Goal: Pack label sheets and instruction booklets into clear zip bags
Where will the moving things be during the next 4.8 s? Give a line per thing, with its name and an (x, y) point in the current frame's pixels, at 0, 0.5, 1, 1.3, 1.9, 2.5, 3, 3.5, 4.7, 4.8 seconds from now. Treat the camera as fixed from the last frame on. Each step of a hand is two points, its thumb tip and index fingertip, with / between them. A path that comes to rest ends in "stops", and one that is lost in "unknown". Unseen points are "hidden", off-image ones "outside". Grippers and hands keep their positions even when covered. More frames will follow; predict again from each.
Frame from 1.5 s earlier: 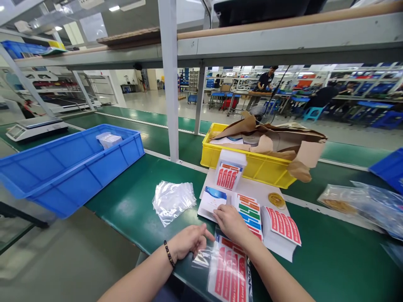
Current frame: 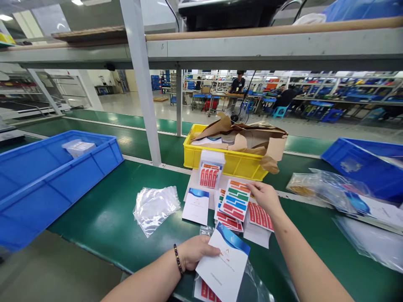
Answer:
clear zip bag: (253, 284) (251, 275) (251, 275) (249, 274) (246, 270) (226, 263) (215, 268) (214, 264) (205, 272) (208, 271)
multicolored label sheet: (236, 200) (221, 250) (219, 246) (212, 254) (219, 265) hidden hidden hidden hidden hidden
red label sheet: (260, 216) (258, 213) (257, 214) (216, 228) (219, 241) (231, 222) (233, 223) (233, 230) (204, 276) (207, 274)
left hand: (222, 254)/(227, 253) (217, 233)/(224, 236) (214, 230)/(221, 232) (203, 213)/(219, 221) (218, 235)/(223, 234) (214, 232)/(212, 227) (218, 241)/(218, 240) (219, 242)/(220, 244) (214, 229)/(214, 231) (214, 228)/(214, 226)
right hand: (249, 183)/(246, 188) (253, 219)/(251, 216) (265, 218)/(260, 217) (226, 249)/(217, 242) (228, 228)/(230, 231) (245, 215)/(247, 215) (246, 215)/(247, 210) (243, 218)/(244, 213) (221, 250)/(214, 249) (222, 244)/(215, 245)

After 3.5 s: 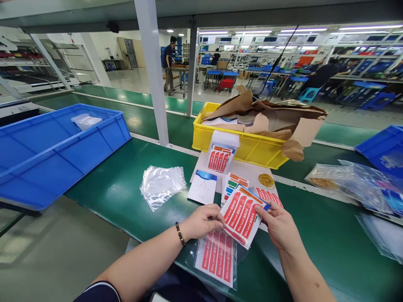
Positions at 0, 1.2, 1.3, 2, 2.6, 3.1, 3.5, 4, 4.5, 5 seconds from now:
clear zip bag: (219, 245) (208, 249) (211, 248) (218, 249) (214, 245) (218, 263) stops
red label sheet: (242, 216) (206, 253) (210, 252) (219, 251) (215, 245) (218, 260) stops
clear zip bag: hidden hidden hidden hidden hidden (163, 181) (164, 182) (191, 226) (195, 223) (197, 225)
left hand: (226, 225)/(226, 227) (222, 212)/(221, 214) (222, 212)/(221, 209) (221, 215)/(219, 216) (210, 200)/(211, 192) (175, 184)/(174, 186) (172, 193)/(170, 197) (214, 210)/(212, 221) (218, 217)/(214, 226) (216, 220)/(209, 231)
right hand: (255, 205)/(257, 200) (228, 233)/(220, 231) (229, 228)/(222, 227) (228, 217)/(229, 221) (224, 218)/(225, 202) (200, 250)/(201, 218) (213, 221)/(208, 215) (219, 223)/(210, 207) (217, 221)/(215, 226) (220, 218)/(222, 229)

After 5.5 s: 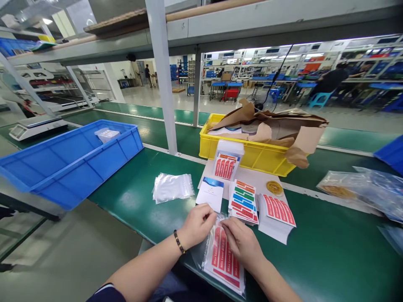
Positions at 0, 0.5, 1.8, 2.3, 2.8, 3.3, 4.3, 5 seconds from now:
clear zip bag: (211, 237) (200, 238) (261, 269) (261, 261) (262, 266) (259, 262) (251, 237) (231, 252)
white and blue instruction booklet: (210, 193) (209, 192) (237, 242) hidden hidden hidden hidden hidden
multicolored label sheet: (244, 201) (244, 201) (260, 193) (236, 234) (235, 236) (232, 230) (229, 228) (231, 246)
red label sheet: (278, 211) (278, 211) (278, 211) (278, 208) (279, 210) (276, 209) (246, 209) (235, 226)
left hand: (215, 215)/(214, 223) (202, 228)/(199, 233) (235, 222)/(242, 229) (232, 216)/(240, 220) (231, 216)/(240, 221) (228, 211)/(235, 216) (226, 206)/(235, 212) (233, 218)/(236, 220)
right hand: (225, 227)/(219, 225) (213, 211)/(209, 205) (279, 184)/(275, 187) (275, 210)/(275, 209) (277, 217)/(277, 216) (279, 215)/(277, 217) (259, 224)/(250, 213) (250, 216)/(248, 210)

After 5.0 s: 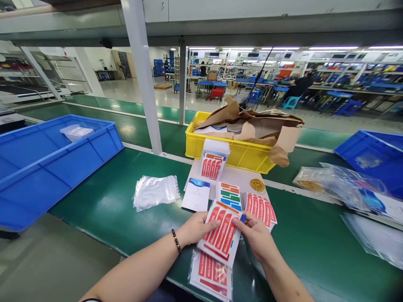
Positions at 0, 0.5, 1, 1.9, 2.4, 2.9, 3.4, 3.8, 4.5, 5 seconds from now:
red label sheet: (222, 229) (235, 213) (210, 262) stops
clear zip bag: hidden hidden hidden hidden hidden (156, 191) (178, 219) (187, 231) (190, 235) (193, 239)
left hand: (219, 222)/(222, 222) (217, 228)/(220, 229) (216, 218)/(217, 220) (219, 224)/(218, 227) (201, 200)/(206, 200) (174, 192)/(173, 196) (181, 213)/(182, 218) (216, 221)/(214, 232) (216, 232)/(211, 243) (214, 231)/(216, 229)
right hand: (236, 218)/(233, 211) (250, 208)/(251, 205) (228, 228)/(226, 234) (220, 224)/(221, 230) (198, 271)/(193, 232) (201, 273)/(193, 235) (217, 228)/(206, 227) (220, 232)/(213, 217) (221, 227)/(223, 238) (221, 237)/(214, 239)

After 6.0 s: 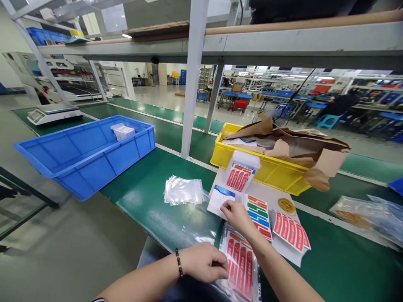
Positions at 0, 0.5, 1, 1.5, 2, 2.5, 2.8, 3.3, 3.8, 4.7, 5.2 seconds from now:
clear zip bag: (224, 281) (221, 281) (229, 283) (249, 283) (270, 284) (276, 278) (273, 275) (254, 276) (255, 275) (251, 268) (250, 269)
white and blue instruction booklet: (221, 201) (221, 202) (220, 243) (265, 280) hidden hidden hidden hidden hidden hidden hidden
multicolored label sheet: (258, 216) (258, 216) (258, 216) (259, 215) (252, 241) (248, 242) (246, 239) (238, 250) (248, 261) hidden hidden
red label sheet: (290, 232) (290, 232) (290, 232) (290, 232) (290, 232) (291, 232) (293, 228) (245, 233) (249, 238) (272, 229) (273, 236)
left hand: (227, 276)/(226, 279) (224, 278)/(223, 281) (214, 229)/(223, 233) (267, 273)/(270, 278) (247, 216)/(260, 229) (246, 221)/(253, 227) (246, 218)/(254, 224) (251, 223)/(254, 221) (258, 234)/(259, 225) (257, 239)/(260, 243) (258, 246)/(257, 249)
right hand: (222, 206)/(222, 211) (219, 215)/(217, 206) (234, 245)/(225, 240) (263, 232)/(259, 225) (272, 249)/(262, 246) (293, 243)/(293, 242) (296, 234)/(292, 238) (250, 246)/(245, 239) (267, 230)/(264, 230) (292, 225)/(292, 221) (289, 226)/(288, 218)

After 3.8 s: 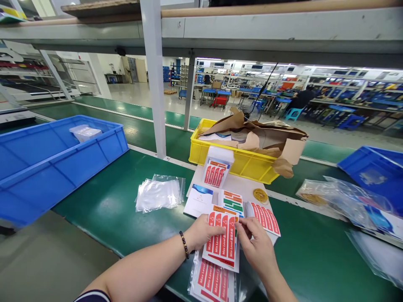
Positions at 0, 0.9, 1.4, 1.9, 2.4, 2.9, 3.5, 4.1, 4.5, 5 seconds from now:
clear zip bag: (227, 275) (223, 267) (223, 268) (218, 262) (218, 263) (218, 262) (212, 266) (213, 262) stops
red label sheet: (222, 235) (244, 221) (245, 228) (236, 231) (218, 266) (218, 265) (213, 266) stops
clear zip bag: hidden hidden hidden hidden hidden hidden hidden (165, 190) (164, 192) (197, 239)
left hand: (228, 231)/(231, 220) (228, 236)/(231, 240) (229, 243)/(228, 246) (227, 235)/(227, 235) (225, 227)/(223, 220) (225, 228)/(222, 229) (211, 205)/(214, 205) (211, 210)/(217, 209) (175, 192)/(172, 191) (201, 225)/(199, 231)
right hand: (238, 225)/(236, 224) (260, 215)/(261, 210) (258, 217)/(257, 208) (249, 218)/(248, 205) (233, 236)/(225, 231) (230, 229)/(234, 237) (219, 240)/(215, 227) (198, 280)/(193, 240) (216, 234)/(212, 235) (223, 225)/(214, 218)

